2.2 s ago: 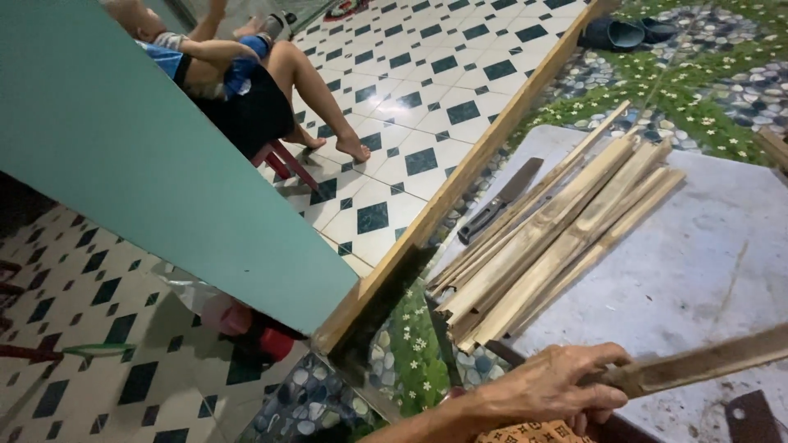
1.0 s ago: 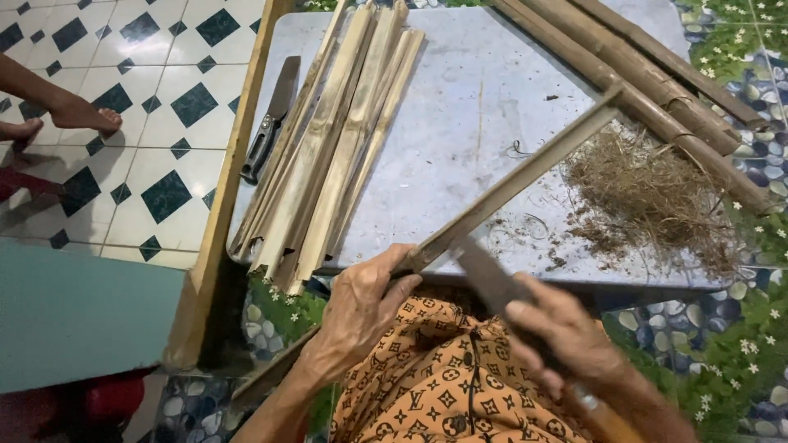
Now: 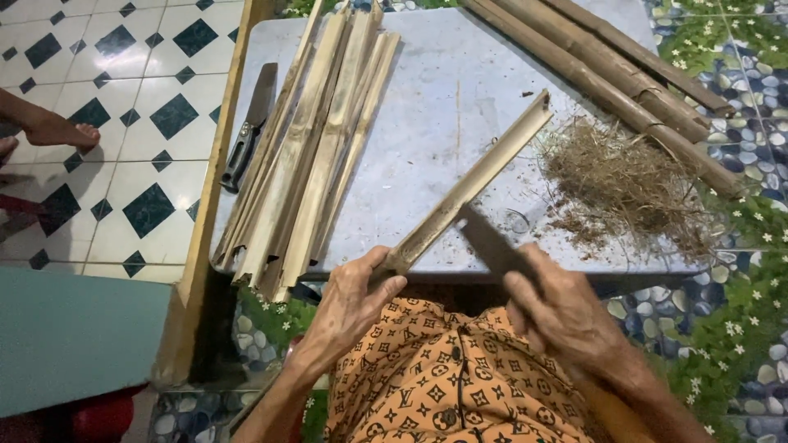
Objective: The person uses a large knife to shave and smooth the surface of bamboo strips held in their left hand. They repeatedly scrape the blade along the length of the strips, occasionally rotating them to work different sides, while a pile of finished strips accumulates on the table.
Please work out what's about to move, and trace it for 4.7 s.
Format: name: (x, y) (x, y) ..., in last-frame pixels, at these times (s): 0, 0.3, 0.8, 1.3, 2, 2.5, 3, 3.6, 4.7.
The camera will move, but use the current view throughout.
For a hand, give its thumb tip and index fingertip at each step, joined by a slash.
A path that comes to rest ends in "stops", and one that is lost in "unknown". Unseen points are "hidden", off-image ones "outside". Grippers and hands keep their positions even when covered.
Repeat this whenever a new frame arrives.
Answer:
split bamboo strip: (392, 265) (403, 263) (375, 310) (357, 351) (356, 328) (345, 346) (346, 338) (374, 332) (317, 404)
large knife with wooden handle: (544, 314) (528, 354) (502, 386) (492, 396) (527, 374) (571, 347) (572, 333) (513, 375) (627, 287)
left hand: (401, 276)/(401, 274) (405, 286)/(406, 269) (380, 332)/(389, 315) (363, 368)/(374, 346) (362, 344)/(370, 330) (346, 365)/(353, 335) (354, 356)/(361, 350) (377, 353)/(387, 320) (336, 397)/(347, 382)
right hand: (512, 278)/(500, 279) (484, 320)/(456, 306) (469, 358)/(437, 323) (457, 374)/(429, 369) (485, 330)/(459, 313) (534, 304)/(501, 270) (533, 273)/(512, 252) (462, 342)/(436, 341) (558, 254)/(557, 266)

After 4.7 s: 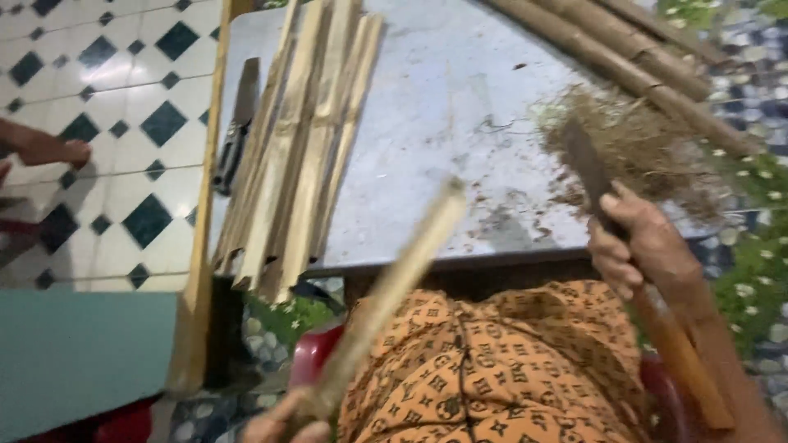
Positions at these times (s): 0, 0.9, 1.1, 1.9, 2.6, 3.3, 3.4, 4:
split bamboo strip: (323, 400) (364, 331) (359, 294) (390, 247) (395, 254) (400, 252) (398, 254) (412, 260)
large knife with wooden handle: (630, 258) (640, 249) (597, 279) (526, 336) (568, 293) (538, 308) (533, 306) (535, 331)
left hand: (341, 391)/(352, 375) (368, 348)/(378, 328) (371, 306)/(378, 301) (394, 267)/(391, 254) (396, 267)/(391, 244) (405, 267)/(404, 261) (409, 272)/(404, 264) (415, 280)/(421, 272)
right hand: (557, 230)/(557, 242) (623, 177)/(601, 176) (571, 206)/(541, 197) (471, 300)/(445, 292) (525, 243)/(507, 220) (496, 256)/(480, 256) (501, 255)/(484, 254) (481, 276)/(459, 279)

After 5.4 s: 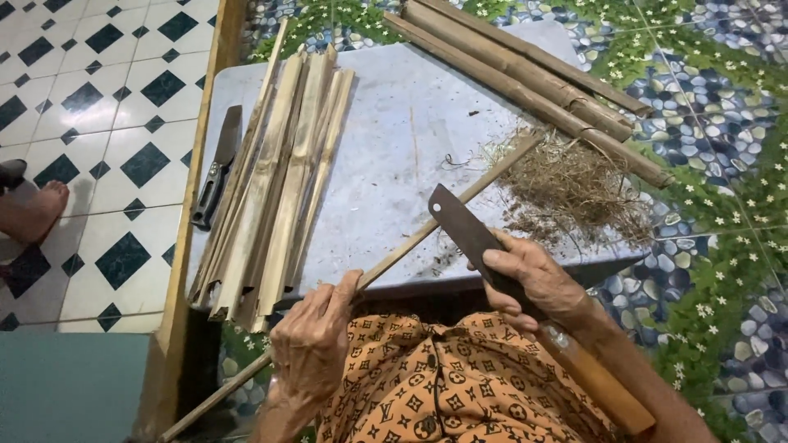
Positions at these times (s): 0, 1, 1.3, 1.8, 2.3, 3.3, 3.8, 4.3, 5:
split bamboo strip: (362, 282) (369, 275) (367, 275) (366, 275) (365, 273) (371, 286) (381, 291) (382, 289) (382, 281)
large knife with wooden handle: (532, 308) (490, 335) (502, 324) (498, 325) (488, 330) (494, 333) (476, 349) (477, 344) (492, 325)
left hand: (339, 295)/(349, 266) (370, 285)/(372, 281) (373, 289)/(372, 275) (373, 286)/(373, 273) (368, 284)/(363, 267) (375, 297)/(382, 294) (387, 308)/(388, 312) (383, 306)/(388, 296) (375, 302)/(376, 289)
right hand: (487, 257)/(461, 241) (448, 291)/(438, 289) (462, 277)/(447, 280) (453, 282)/(445, 285) (444, 287)/(436, 288) (449, 287)/(442, 287) (429, 306)/(407, 304) (431, 300)/(411, 280) (451, 275)/(434, 254)

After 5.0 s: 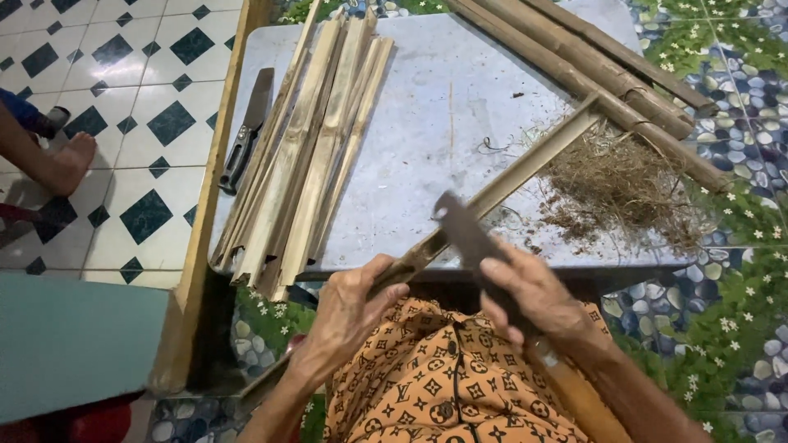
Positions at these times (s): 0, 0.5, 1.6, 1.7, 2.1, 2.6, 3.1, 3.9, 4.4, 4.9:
split bamboo strip: (410, 262) (417, 264) (369, 300) (343, 302) (389, 258) (359, 285) (393, 272) stops
large knife with wooden handle: (523, 320) (516, 336) (610, 282) (639, 271) (521, 339) (613, 269) (533, 332) (555, 292) (551, 276) (483, 330)
left hand: (401, 283)/(403, 270) (393, 281)/(398, 264) (363, 321)/(355, 288) (338, 319)/(336, 298) (367, 278)/(370, 248) (337, 298)/(344, 267) (385, 293)/(385, 265) (390, 299)/(391, 282) (384, 297)/(385, 282) (390, 300)/(385, 300)
right hand: (486, 264)/(467, 241) (471, 284)/(445, 279) (581, 211)/(557, 205) (620, 200)/(597, 179) (470, 286)/(442, 266) (593, 200)/(564, 186) (489, 277)/(467, 275) (536, 233)/(522, 235) (563, 232)/(542, 215) (454, 297)/(424, 272)

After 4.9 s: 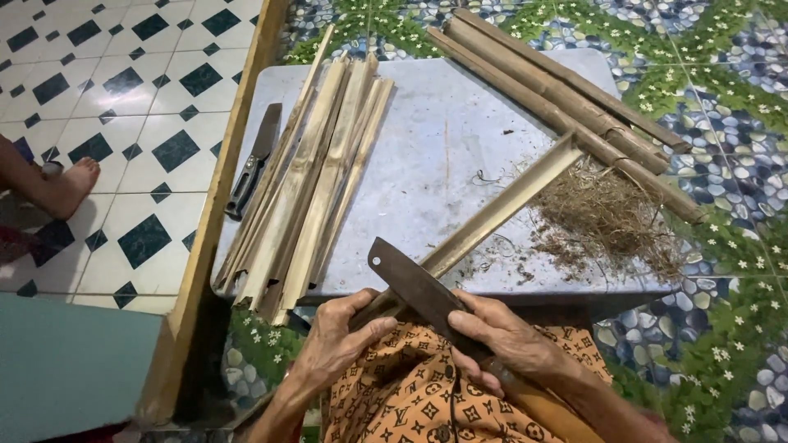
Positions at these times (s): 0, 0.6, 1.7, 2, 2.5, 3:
split bamboo strip: (392, 298) (387, 303) (339, 313) (359, 286) (271, 247) (263, 228)
large knife with wooden handle: (481, 351) (475, 357) (593, 280) (567, 281) (544, 287) (522, 320)
left hand: (391, 322)/(386, 322) (399, 319)/(405, 294) (335, 339)/(347, 330) (366, 297)/(375, 295) (291, 269)/(287, 255) (292, 222)/(302, 200)
right hand: (453, 317)/(423, 295) (443, 326)/(411, 299) (585, 228)/(565, 223) (560, 239)/(541, 228) (531, 251)/(519, 245) (510, 284)/(480, 284)

